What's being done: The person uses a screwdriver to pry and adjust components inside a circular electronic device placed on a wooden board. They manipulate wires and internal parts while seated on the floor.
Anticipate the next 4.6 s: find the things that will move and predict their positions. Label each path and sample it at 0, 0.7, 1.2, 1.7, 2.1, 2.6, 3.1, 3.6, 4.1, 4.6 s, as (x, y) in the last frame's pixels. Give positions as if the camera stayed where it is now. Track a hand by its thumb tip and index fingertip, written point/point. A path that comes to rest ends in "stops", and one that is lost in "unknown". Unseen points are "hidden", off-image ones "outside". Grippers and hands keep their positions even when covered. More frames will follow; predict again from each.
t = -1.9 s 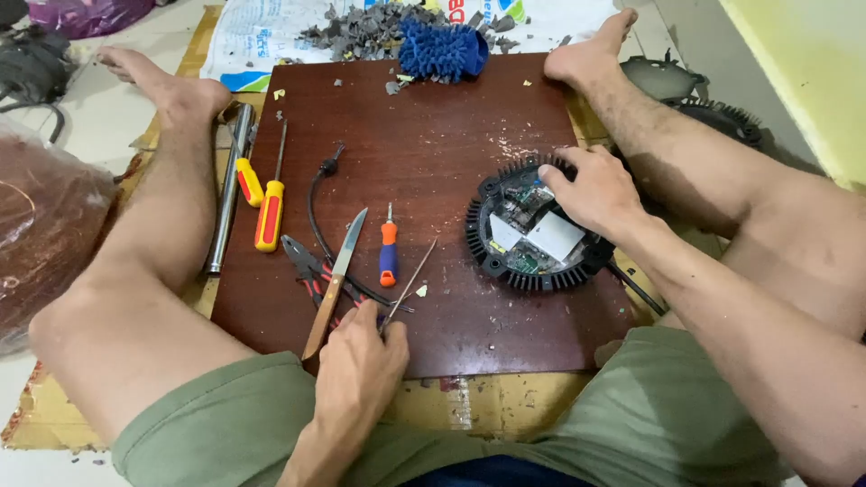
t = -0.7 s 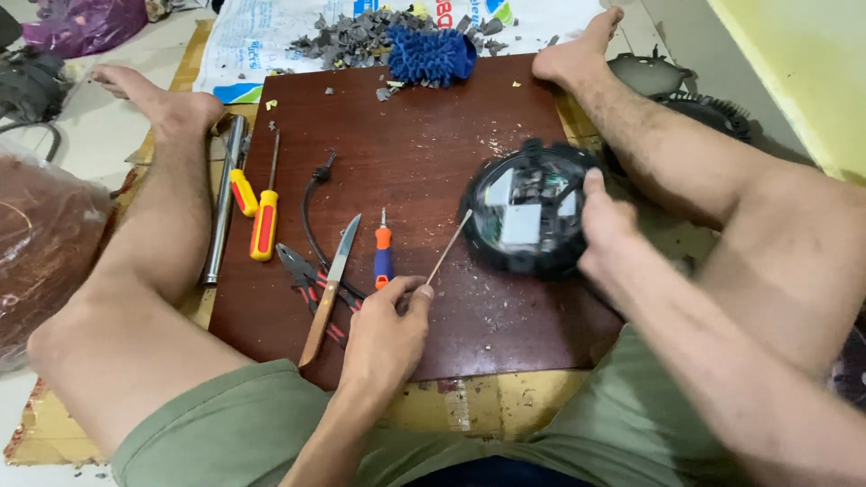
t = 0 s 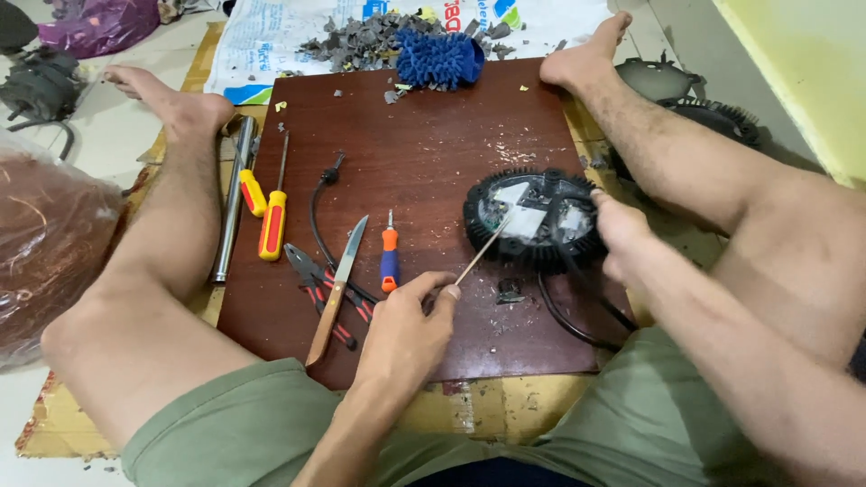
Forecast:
round black finned electronic device: (534, 219) (508, 235) (485, 197) (492, 199) (489, 199) (495, 246) (490, 257) (491, 255) (500, 260) (499, 260)
long screwdriver with dark handle: (463, 275) (452, 267) (408, 258) (453, 279) (468, 286) (458, 309) (456, 323) (438, 309) (452, 299) (450, 304)
left hand: (453, 297)/(463, 284) (442, 288)/(451, 273) (406, 278)/(412, 257) (443, 306)/(444, 285) (456, 312)/(458, 294) (447, 334)/(449, 322) (438, 355)/(442, 353) (413, 336)/(423, 333) (428, 322)/(443, 308) (425, 315)/(430, 319)
right hand: (592, 182)/(604, 208) (580, 221)/(568, 234) (537, 192)/(537, 182) (549, 190)/(550, 186) (526, 181)/(540, 161) (525, 277)/(579, 279) (503, 197)/(516, 206) (535, 210)/(547, 235) (545, 216)/(558, 236) (538, 208)/(547, 220)

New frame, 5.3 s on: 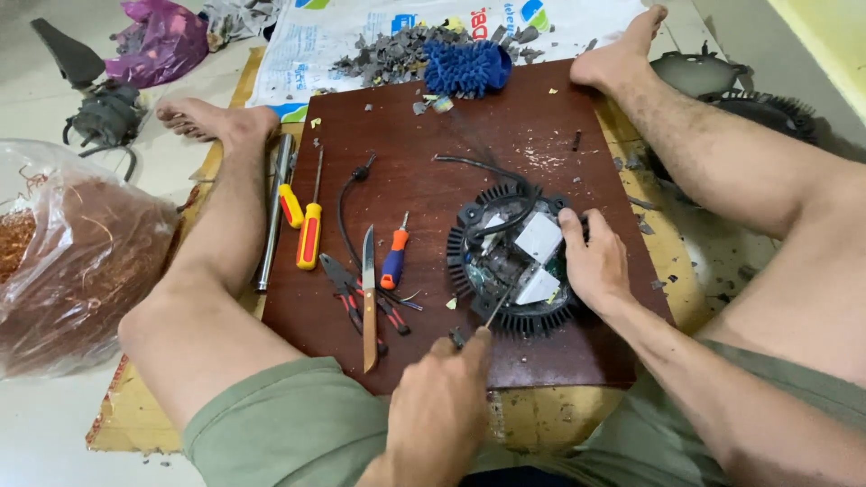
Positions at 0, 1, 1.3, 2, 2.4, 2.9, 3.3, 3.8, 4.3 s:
round black finned electronic device: (520, 261) (530, 246) (535, 236) (558, 235) (559, 235) (557, 243) (555, 235) (542, 235) (541, 244)
long screwdriver with dark handle: (489, 322) (477, 280) (498, 288) (506, 266) (495, 248) (520, 255) (532, 275) (501, 284) (488, 287)
gray rubbery potting chunk: hidden hidden hidden hidden hidden hidden (529, 232) (520, 222) (481, 198)
left hand: (471, 372)/(481, 333) (458, 290)/(472, 284) (487, 335)/(498, 303) (495, 281)/(502, 279) (479, 241)/(485, 242) (488, 259)/(480, 268) (523, 308)/(529, 286) (486, 317)/(493, 295) (468, 327)/(480, 304)
right hand: (567, 214)/(575, 231) (549, 199)/(569, 206) (562, 199)/(581, 211) (595, 205)/(637, 216) (599, 198)/(629, 208) (596, 204)/(620, 205) (601, 212)/(613, 220) (529, 229)/(521, 204) (485, 192)/(507, 196)

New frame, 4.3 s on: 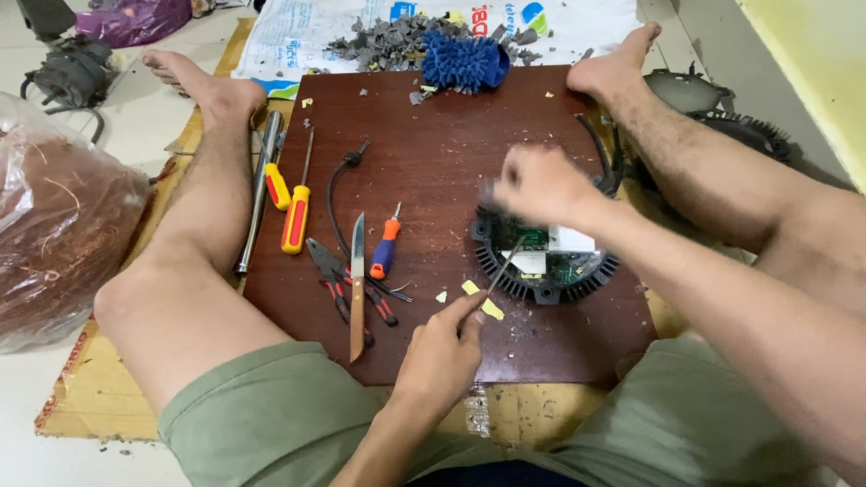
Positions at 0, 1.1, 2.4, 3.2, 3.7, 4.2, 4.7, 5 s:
round black finned electronic device: (545, 243) (550, 260) (552, 275) (547, 267) (558, 246) (588, 234) (605, 216) (584, 234)
long screwdriver with dark handle: (494, 283) (523, 286) (520, 311) (531, 301) (554, 305) (585, 295) (594, 273) (598, 262)
gray rubbery potting chunk: (490, 193) (438, 94) stops
left hand: (473, 321)/(484, 299) (513, 310)/(519, 295) (510, 339)/(515, 315) (516, 319)/(527, 309) (534, 326)/(551, 313) (570, 334)/(585, 333) (599, 304)/(585, 280) (572, 304)/(571, 291)
right hand: (494, 187)/(514, 193) (541, 200)/(561, 194) (603, 223)/(635, 229) (550, 191)/(566, 213) (631, 202)/(624, 240) (661, 211)/(662, 220) (646, 213)/(682, 205) (648, 212)/(659, 221)

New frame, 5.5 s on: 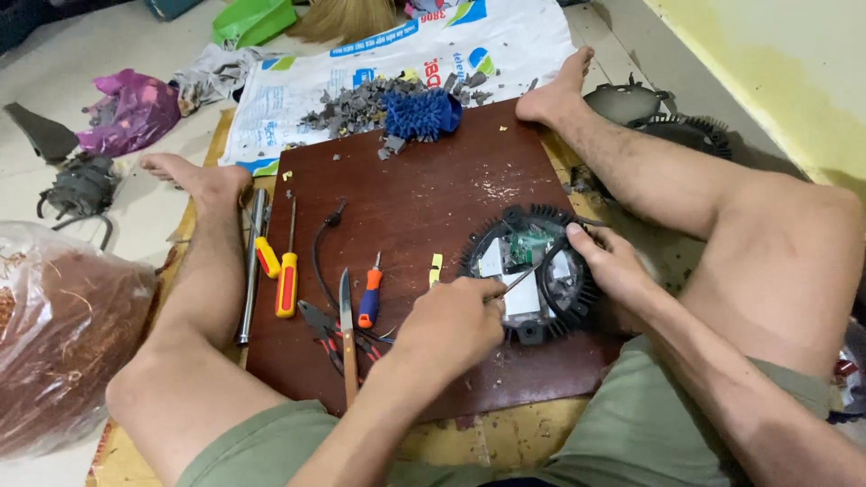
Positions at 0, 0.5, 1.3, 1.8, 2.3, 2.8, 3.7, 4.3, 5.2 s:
round black finned electronic device: (529, 273) (518, 252) (504, 261) (504, 264) (504, 266) (498, 268) (508, 253) (512, 261) (528, 237)
long screwdriver with dark handle: (516, 283) (507, 272) (437, 264) (464, 275) (466, 280) (477, 286) (499, 287) (504, 288) (544, 286)
left hand: (493, 305)/(503, 298) (494, 300)/(507, 289) (413, 272)/(434, 269) (433, 296)/(463, 290) (432, 283)/(441, 312) (440, 311)/(448, 319) (482, 342)/(490, 295) (480, 312)/(498, 309) (545, 317)/(539, 291)
right hand: (562, 230)/(573, 237) (539, 199)/(570, 217) (519, 197)/(527, 187) (523, 206)/(528, 194) (506, 209)/(517, 193) (509, 206)/(517, 197) (532, 198)/(545, 192) (550, 204)/(558, 201) (579, 197)/(592, 205)

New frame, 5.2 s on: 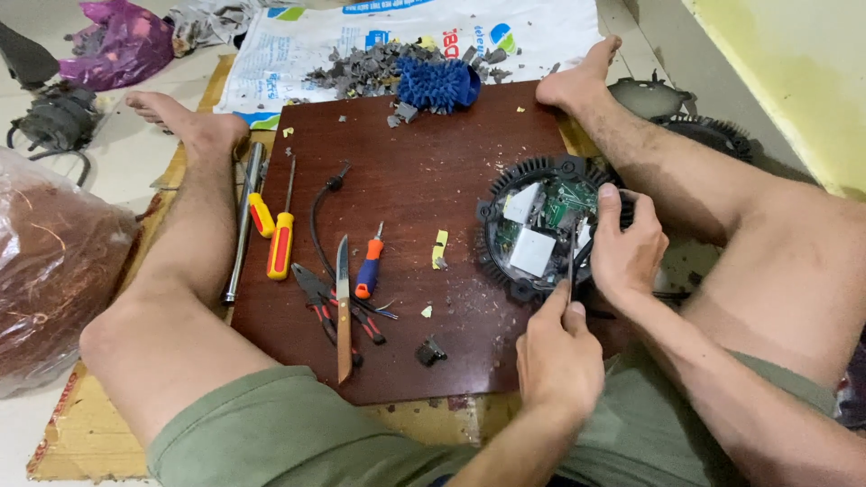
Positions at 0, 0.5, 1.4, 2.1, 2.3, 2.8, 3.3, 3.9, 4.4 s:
round black finned electronic device: (552, 230) (540, 246) (529, 233) (529, 233) (527, 233) (532, 231) (534, 231) (529, 225) (530, 247)
long screwdriver with dark handle: (570, 281) (537, 271) (534, 256) (517, 242) (497, 249) (493, 258) (489, 263) (482, 264) (483, 279)
small gray potting scrap: hidden hidden hidden hidden hidden (515, 203) (513, 164) (510, 102) (510, 102)
left hand: (570, 313)/(562, 286) (517, 304)/(528, 292) (527, 298)/(526, 268) (509, 263)/(519, 252) (490, 279)/(497, 264) (480, 291)/(486, 270) (478, 293)/(484, 272) (471, 296)/(478, 275) (467, 305)/(480, 290)
right hand: (610, 192)/(620, 201) (595, 195)/(602, 203) (575, 179)/(589, 203) (568, 180)/(588, 192) (569, 178)/(587, 190) (522, 204)/(515, 202) (533, 209)/(538, 201) (529, 211)/(574, 174) (553, 236)/(542, 188)

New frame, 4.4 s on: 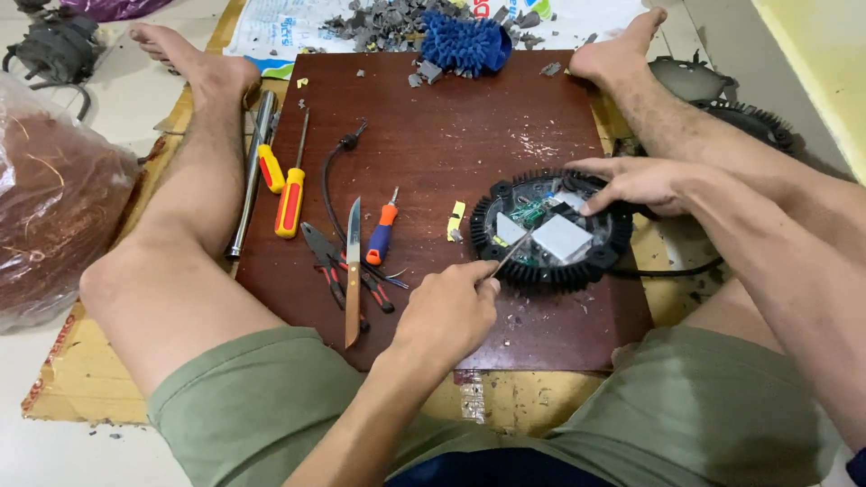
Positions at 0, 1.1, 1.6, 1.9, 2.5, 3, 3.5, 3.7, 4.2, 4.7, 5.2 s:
round black finned electronic device: (551, 230) (546, 250) (546, 255) (552, 256) (548, 262) (550, 264) stops
long screwdriver with dark handle: (505, 260) (517, 265) (519, 250) (513, 251) (515, 263) (516, 279) (521, 282) (518, 274) (507, 264) (503, 256) (498, 263)
left hand: (488, 286)/(499, 271) (502, 289)/(509, 278) (504, 294)/(505, 269) (494, 262)/(502, 260) (491, 299)/(509, 277) (494, 317)/(504, 312) (502, 326)/(510, 309) (500, 326)/(505, 290) (475, 311)/(498, 277) (464, 286)/(485, 273) (458, 298)/(484, 275)
right hand: (578, 220)/(569, 169) (565, 182)/(555, 182) (566, 187)/(556, 184) (566, 188)/(557, 189) (557, 190)/(549, 195) (560, 194)/(555, 202) (562, 195)/(557, 200) (563, 195)/(557, 198) stops

